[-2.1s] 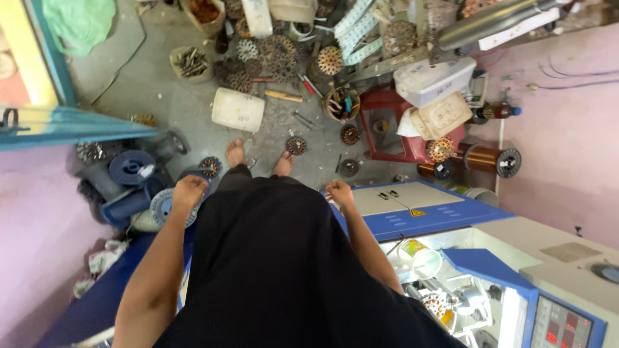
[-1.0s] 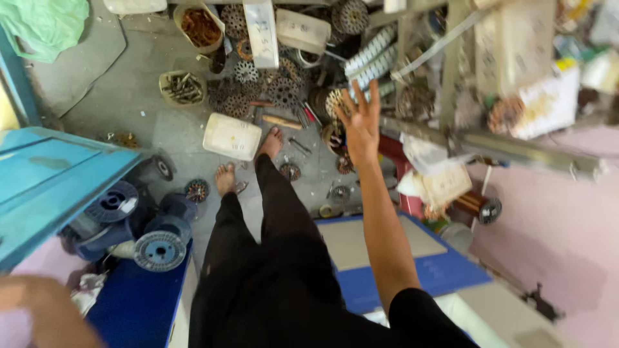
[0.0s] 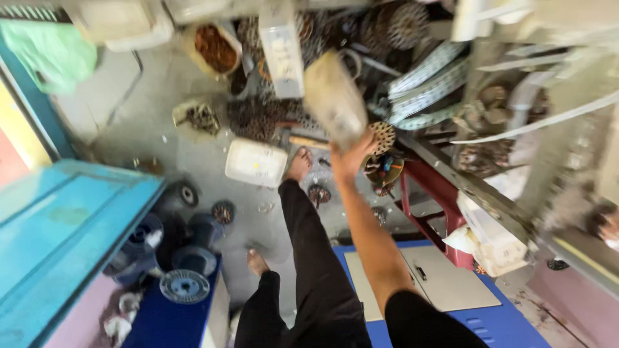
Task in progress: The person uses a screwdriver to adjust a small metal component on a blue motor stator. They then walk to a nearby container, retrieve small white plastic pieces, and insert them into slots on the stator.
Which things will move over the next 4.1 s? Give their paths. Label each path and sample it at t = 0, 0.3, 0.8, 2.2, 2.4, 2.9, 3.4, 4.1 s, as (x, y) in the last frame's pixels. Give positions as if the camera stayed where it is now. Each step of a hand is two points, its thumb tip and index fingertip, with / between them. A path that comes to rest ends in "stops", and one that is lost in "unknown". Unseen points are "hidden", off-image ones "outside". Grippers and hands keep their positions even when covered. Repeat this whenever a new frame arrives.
translucent plastic container labeled 12-BS: (335, 99) (294, 263) outside outside outside outside outside outside
translucent plastic lid labeled 12-BS: (321, 97) (292, 258) outside outside outside outside outside hidden
right hand: (331, 144)/(370, 126) (327, 282)/(351, 265) outside outside outside outside outside outside

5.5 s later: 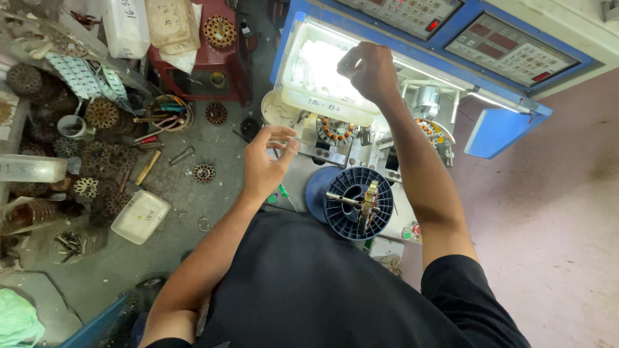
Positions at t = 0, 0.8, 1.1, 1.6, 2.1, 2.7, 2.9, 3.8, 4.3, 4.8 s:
copper-wound motor stator with shaft: (368, 207) (368, 207) (368, 207) (370, 213) (370, 211) (371, 213) (371, 215) (372, 201) (386, 202) (388, 212)
small white plastic piece: hidden (378, 203) (395, 232) (394, 227) (389, 223) (383, 218) (381, 219) hidden hidden hidden
left hand: (297, 141)/(292, 131) (373, 208)/(376, 202) (392, 231)/(398, 228) (383, 221)/(383, 212) (377, 219)/(377, 213) (371, 215)/(374, 211) (370, 216)/(372, 213) (360, 203)/(362, 200) (352, 198)/(356, 195) (340, 166)/(344, 160)
right hand: (343, 67)/(341, 63) (375, 210)/(379, 205) (387, 236)/(401, 228) (393, 232)/(404, 226) (389, 224)/(392, 217) (386, 226)/(391, 218) (386, 223)/(390, 218) (378, 199)/(380, 193) unknown

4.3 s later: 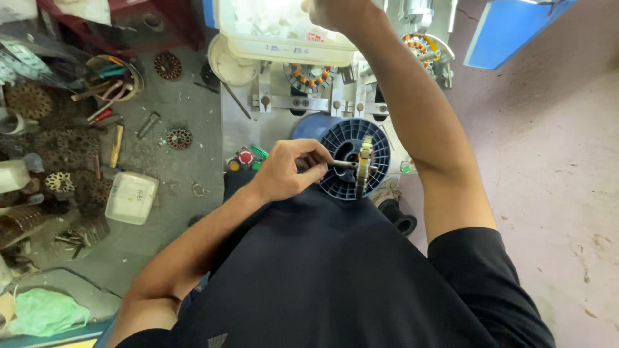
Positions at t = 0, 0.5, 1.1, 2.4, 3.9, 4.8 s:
copper-wound motor stator with shaft: (364, 165) (365, 182) (365, 182) (367, 179) (374, 170) (371, 169)
small white plastic piece: hidden hidden (374, 157) (383, 175) (377, 178) hidden
left hand: (324, 168)/(329, 162) (298, 138)/(301, 129) (370, 157)/(374, 151) (376, 209)/(385, 153) (365, 176)/(368, 169) (361, 174)/(366, 169)

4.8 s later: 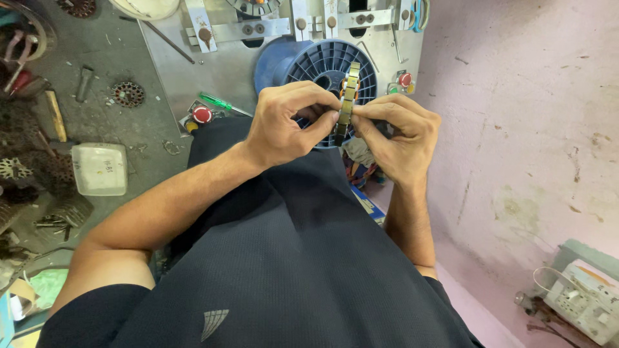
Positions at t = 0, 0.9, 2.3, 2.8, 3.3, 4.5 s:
copper-wound motor stator with shaft: (347, 102) (348, 96) (343, 112) (342, 112) (353, 119) (376, 96)
left hand: (335, 112)/(340, 104) (339, 135)/(335, 107) unknown
right hand: (353, 115)/(357, 106) (355, 116)/(361, 110) (355, 127)/(359, 120) (363, 129)/(371, 122) (364, 128)/(381, 119) (368, 147)/(378, 140)

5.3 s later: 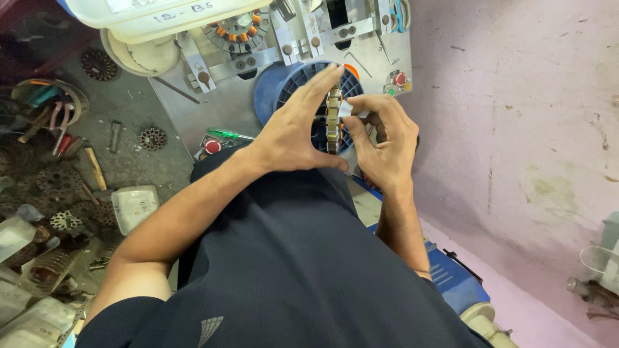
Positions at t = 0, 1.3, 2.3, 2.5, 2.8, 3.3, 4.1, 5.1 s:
copper-wound motor stator with shaft: (334, 118) (337, 112) (343, 111) (343, 110) (342, 95) stops
small white plastic piece: (345, 109) (342, 117) (346, 127) (347, 130) (348, 134) (349, 159) (363, 135) (367, 126)
left hand: (345, 162)/(341, 76) (326, 119)/(329, 109) (322, 112)/(321, 116) (323, 109)/(320, 112) (336, 141)/(334, 124) (344, 168)/(347, 148) (356, 135)/(360, 130) (361, 129)/(368, 115)
right hand: (347, 116)/(354, 100) (346, 118)/(351, 110) (344, 123)/(346, 114) (346, 125)/(347, 110) (360, 130)/(373, 102) (357, 143)/(366, 134) (361, 139)/(366, 132) (369, 127)/(377, 120)

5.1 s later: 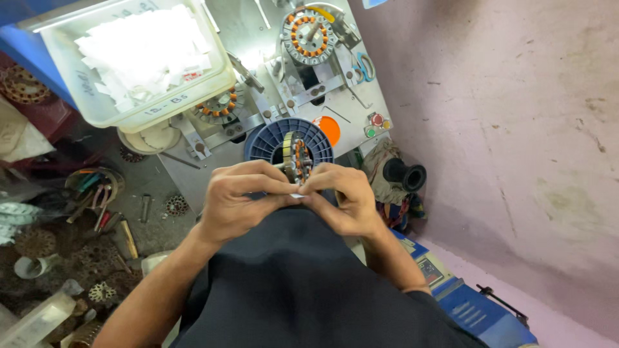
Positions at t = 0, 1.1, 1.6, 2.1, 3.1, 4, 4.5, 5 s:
copper-wound motor stator with shaft: (294, 157) (294, 157) (299, 187) (297, 185) (300, 170) (302, 175) stops
small white plastic piece: (298, 195) (287, 208) (296, 182) (293, 182) (301, 181) hidden hidden hidden
left hand: (294, 198)/(294, 186) (285, 211)/(282, 209) (307, 222)/(286, 158) (307, 224)/(283, 161) (294, 201)/(286, 183) (281, 189)/(282, 181) (273, 191)/(272, 184) (234, 209)/(233, 198)
right hand: (302, 195)/(305, 190) (294, 207)/(291, 197) (301, 183)/(299, 177) (300, 186)/(295, 179) (304, 184)/(304, 176) (302, 183)/(302, 179) (284, 171)/(278, 164) unknown

